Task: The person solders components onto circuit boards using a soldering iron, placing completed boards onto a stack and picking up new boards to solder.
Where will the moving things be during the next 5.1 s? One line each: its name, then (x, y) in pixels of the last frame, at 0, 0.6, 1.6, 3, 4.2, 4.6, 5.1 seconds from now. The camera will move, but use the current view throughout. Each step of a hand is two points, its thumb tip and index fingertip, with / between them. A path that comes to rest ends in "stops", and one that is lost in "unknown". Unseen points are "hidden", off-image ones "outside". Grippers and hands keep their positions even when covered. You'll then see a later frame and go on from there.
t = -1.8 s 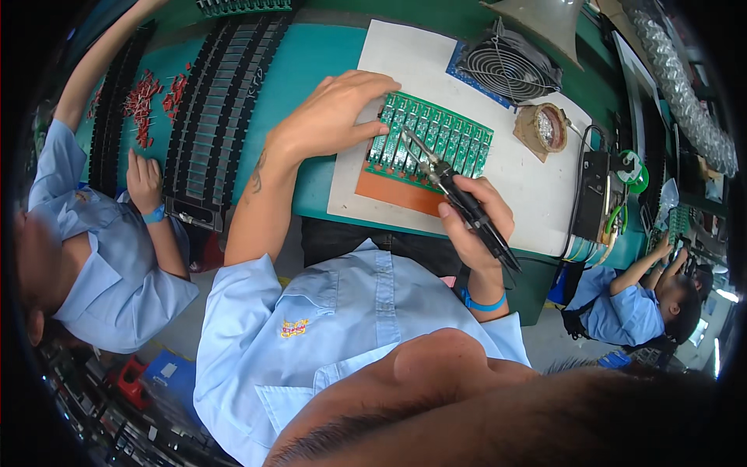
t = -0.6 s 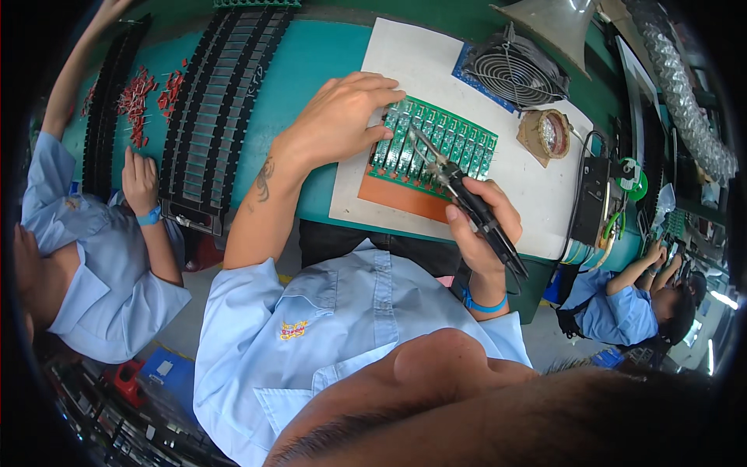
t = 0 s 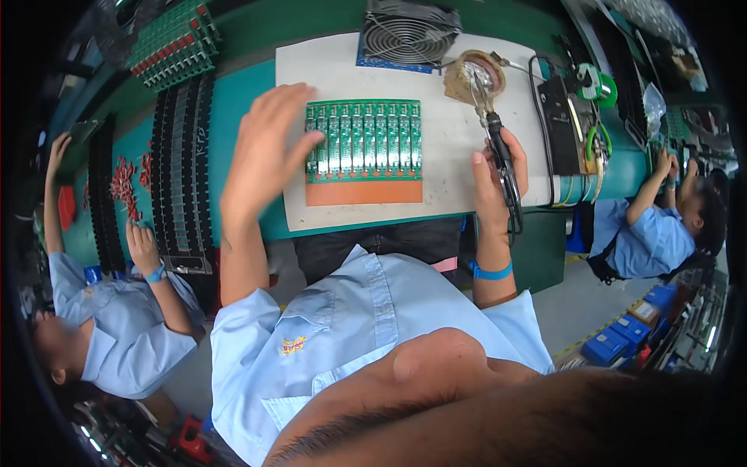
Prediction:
green circuit board panel on orange backing: (364, 144) (357, 138) (347, 149) (336, 136) (323, 133) stops
black soldering iron: (500, 152) (492, 164) (470, 208) (504, 152) (431, 210) stops
left hand: (317, 142)/(315, 102) (388, 236)/(395, 207) (386, 159)/(410, 130) (379, 182)/(398, 146) (288, 101)/(268, 81) stops
right hand: (475, 155)/(501, 130) (466, 173)/(488, 142) (452, 214)/(460, 185) (473, 158)/(501, 127) (416, 227)/(416, 195) unknown

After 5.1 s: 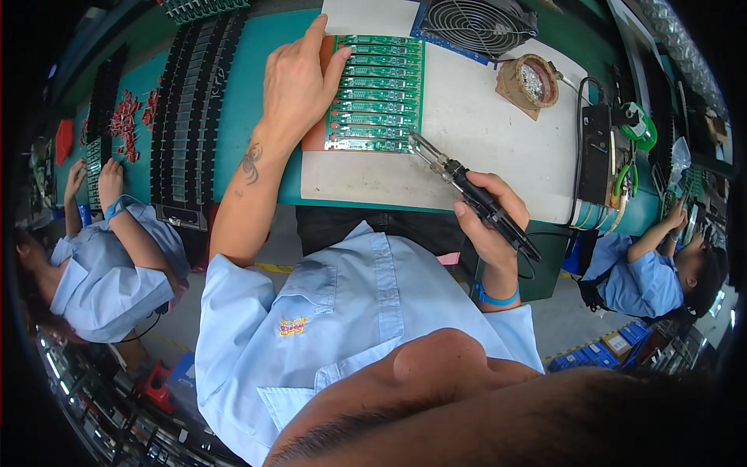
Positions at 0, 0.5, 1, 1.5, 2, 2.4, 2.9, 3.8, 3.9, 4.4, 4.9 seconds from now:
green circuit board panel on orange backing: (373, 95) (377, 95) (376, 95) (380, 97) (379, 95) (380, 98) (380, 97) (386, 99) stops
black soldering iron: (476, 196) (472, 193) (469, 190) (549, 151) (476, 198) (470, 194) (474, 193) (557, 152) (554, 153) (546, 150) (542, 154)
left hand: (343, 51)/(325, 22) (346, 55)/(328, 23) (345, 57)/(329, 24) (349, 57)/(333, 27) (346, 57)/(333, 25) (346, 59)/(335, 28) (345, 59)/(334, 28) (357, 57)/(348, 28) stops

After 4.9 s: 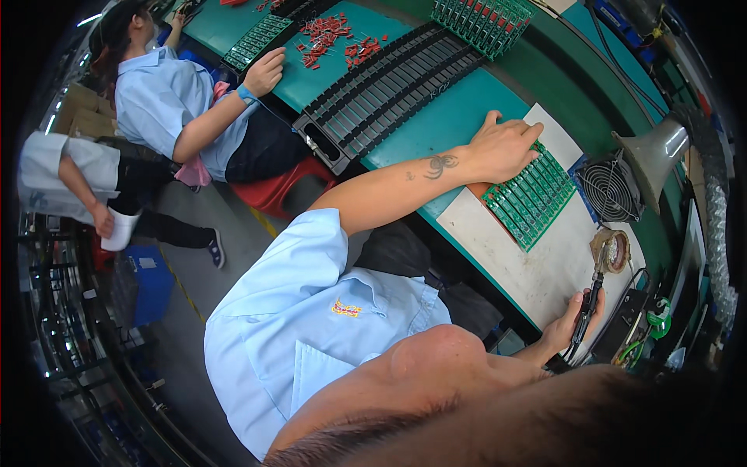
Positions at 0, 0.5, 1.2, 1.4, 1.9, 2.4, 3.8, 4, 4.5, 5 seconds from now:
black soldering iron: (589, 302) (578, 309) (542, 304) (543, 297) (544, 292) (547, 295) (556, 287) (557, 285) (557, 279) (559, 278)
right hand: (577, 297)/(597, 291) (566, 301)/(586, 294) (522, 306)/(542, 288) (523, 298)/(543, 280) (524, 293)/(544, 274) (528, 293)/(548, 274) (536, 285)/(556, 267) (537, 284)/(558, 265) (538, 277)/(557, 260) (540, 277)/(560, 260)

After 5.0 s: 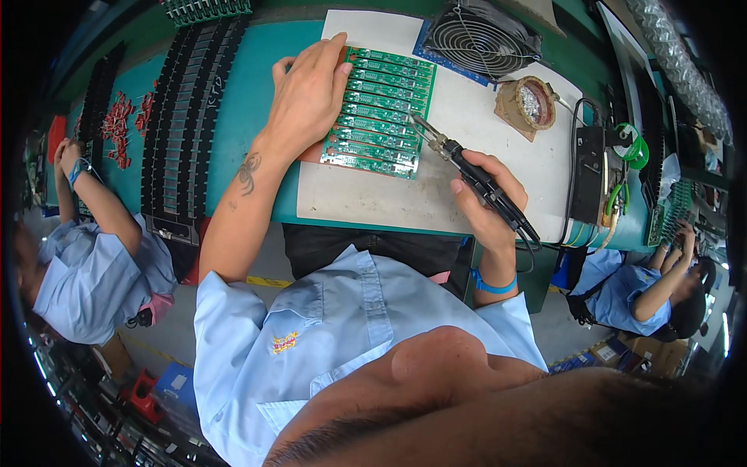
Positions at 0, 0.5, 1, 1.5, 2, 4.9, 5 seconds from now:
green circuit board panel on orange backing: (379, 113) (379, 113) (385, 124) (388, 127) stops
black soldering iron: (476, 176) (539, 181) (517, 201) (480, 195) (478, 194) (487, 174) (487, 174)
right hand: (453, 188)/(464, 156) (513, 181)/(543, 161) (494, 199)/(520, 173) (460, 207)/(468, 177) (460, 206)/(471, 177) (464, 185)/(477, 154) (465, 185)/(478, 155)

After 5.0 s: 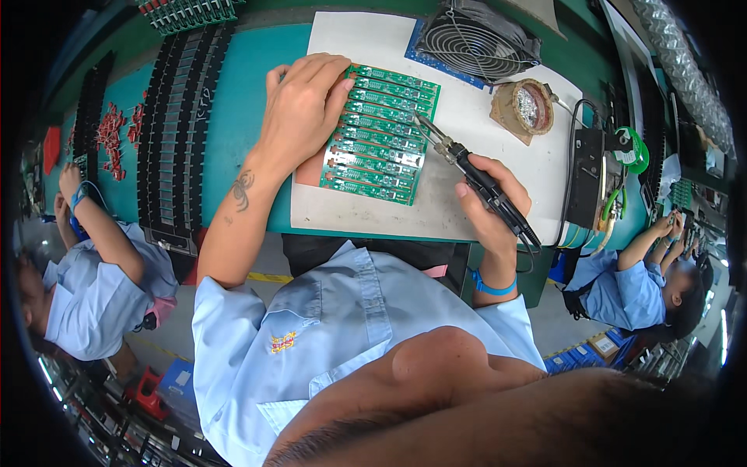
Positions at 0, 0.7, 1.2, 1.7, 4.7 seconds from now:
black soldering iron: (480, 180) (508, 193) (491, 188) (493, 193) (509, 197)
right hand: (458, 191)/(471, 160) (490, 195)/(515, 168) (465, 198)/(481, 169) (468, 202)/(486, 173) (486, 201)/(504, 173)

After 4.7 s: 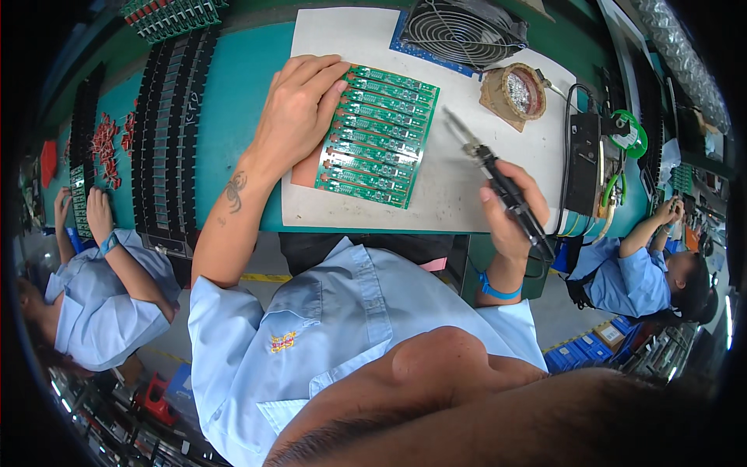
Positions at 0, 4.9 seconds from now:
black soldering iron: (504, 187) (489, 162)
right hand: (481, 192)/(498, 162) (466, 171)/(479, 139)

